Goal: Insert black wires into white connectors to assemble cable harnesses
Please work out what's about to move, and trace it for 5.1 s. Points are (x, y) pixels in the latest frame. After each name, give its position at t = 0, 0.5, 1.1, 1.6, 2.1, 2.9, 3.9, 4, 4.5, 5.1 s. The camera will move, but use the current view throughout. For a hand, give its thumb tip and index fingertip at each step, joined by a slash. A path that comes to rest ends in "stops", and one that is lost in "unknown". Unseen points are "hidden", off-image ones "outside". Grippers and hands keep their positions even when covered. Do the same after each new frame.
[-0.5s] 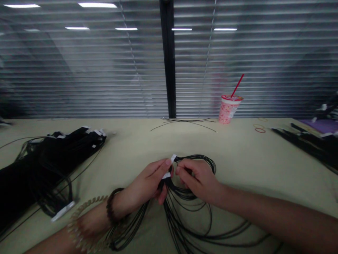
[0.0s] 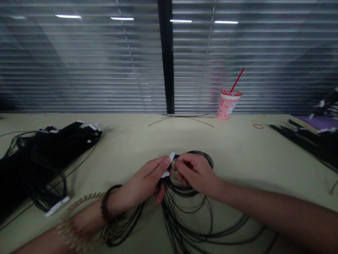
looped black wire harness with white connectors: (166, 182) (161, 174) (157, 167) (161, 170) (162, 169) (170, 169) (155, 160) (153, 159) (158, 170) (159, 169)
left hand: (172, 160)/(176, 176) (163, 151)/(168, 165) (158, 147)/(166, 152) (161, 150)/(173, 152) (163, 152)/(173, 149) (173, 165)/(181, 157) unknown
right hand: (178, 165)/(180, 176) (177, 162)/(176, 166) (175, 180)/(172, 183) (169, 173)/(160, 181) (171, 167)/(167, 174) (174, 172)/(177, 169) unknown

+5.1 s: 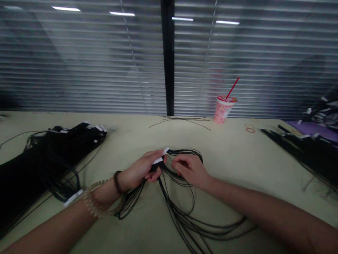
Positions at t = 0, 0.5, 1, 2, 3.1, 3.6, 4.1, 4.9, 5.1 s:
looped black wire harness with white connectors: (160, 168) (159, 170) (160, 169) (165, 174) (163, 166) (167, 165) (165, 165) (161, 164) (161, 164)
left hand: (163, 151)/(166, 163) (163, 152)/(166, 164) (164, 152)/(167, 164) (170, 156)/(172, 170) (163, 150)/(169, 155) (168, 154)/(174, 160) (165, 153)/(170, 157) (163, 152)/(166, 154) (164, 152)/(167, 155)
right hand: (175, 165)/(174, 172) (175, 165)/(175, 172) (175, 166)/(175, 171) (175, 165)/(175, 171) (169, 172)/(165, 169) (171, 164)/(170, 168) (175, 164)/(172, 165) (219, 113)/(218, 108) (224, 104)/(224, 104)

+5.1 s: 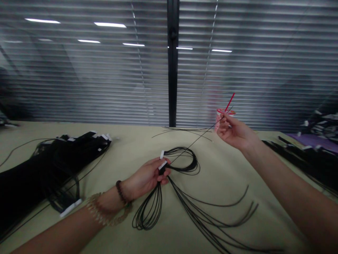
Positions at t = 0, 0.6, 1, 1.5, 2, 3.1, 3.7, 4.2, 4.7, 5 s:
looped black wire harness with white connectors: (164, 172) (161, 174) (162, 175) (162, 175) (163, 176) (168, 185) (169, 187) (160, 171) (164, 175) (164, 175)
left hand: (166, 160)/(170, 163) (165, 156)/(169, 169) (165, 157)/(169, 171) (165, 157)/(169, 171) (165, 157)/(169, 171) (173, 165)/(174, 183) (175, 166)/(175, 185) (162, 154)/(167, 163) (167, 157)/(172, 166) (167, 158)/(172, 166)
right hand: (224, 114)/(223, 115) (176, 172)/(178, 176) (180, 173)/(180, 177) (180, 172)/(181, 176) (180, 173)/(181, 177) (178, 172)/(177, 178) (178, 174)/(176, 181) (180, 183)/(177, 180) (172, 178)/(163, 181) (173, 178)/(167, 176)

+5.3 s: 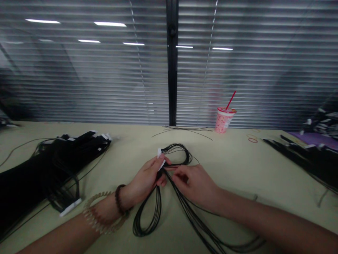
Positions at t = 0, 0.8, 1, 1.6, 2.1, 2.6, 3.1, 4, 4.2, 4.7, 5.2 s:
looped black wire harness with white connectors: (163, 172) (164, 173) (165, 175) (164, 173) (162, 177) (162, 176) (162, 177) (163, 178) (163, 180) (162, 173) (163, 173)
left hand: (165, 156)/(170, 164) (166, 156)/(171, 165) (168, 157)/(171, 166) (166, 156)/(171, 166) (163, 155)/(168, 173) (164, 156)/(168, 174) (165, 156)/(169, 173) (167, 157)/(171, 176) (168, 159)/(172, 179) (164, 153)/(171, 168) (163, 153)/(171, 165)
right hand: (176, 177)/(173, 180) (202, 143)/(195, 143) (228, 115)/(226, 109) (222, 112)/(218, 114) (180, 168)/(176, 175) (179, 170)/(176, 177) (179, 172)/(177, 179) (179, 171)/(176, 176) (179, 172)/(176, 177) (183, 169)/(180, 158) (173, 189)/(172, 190)

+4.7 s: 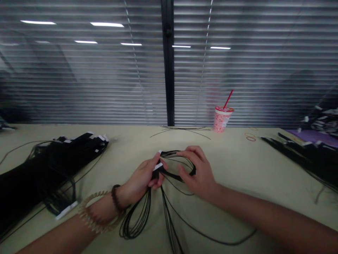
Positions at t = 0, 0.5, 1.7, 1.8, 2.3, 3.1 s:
looped black wire harness with white connectors: (159, 174) (160, 174) (165, 182) (164, 182) (162, 171) (178, 128)
left hand: (161, 154)/(168, 169) (160, 153)/(168, 165) (170, 161)/(173, 182) (170, 161)/(173, 181) (164, 152)/(170, 164) (173, 104)/(186, 118)
right hand: (180, 169)/(177, 158) (170, 190)/(170, 191) (172, 168)/(173, 171) (172, 167)/(172, 169) (201, 169)/(194, 160) (188, 131)/(179, 134)

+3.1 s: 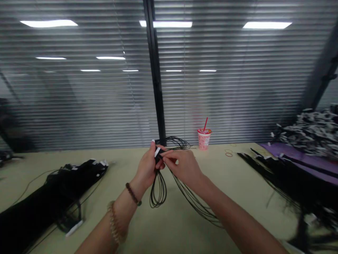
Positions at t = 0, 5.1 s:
looped black wire harness with white connectors: (160, 158) (161, 174)
left hand: (156, 143)/(166, 150) (162, 161)/(165, 168)
right hand: (166, 160)/(161, 162) (306, 143)/(309, 144)

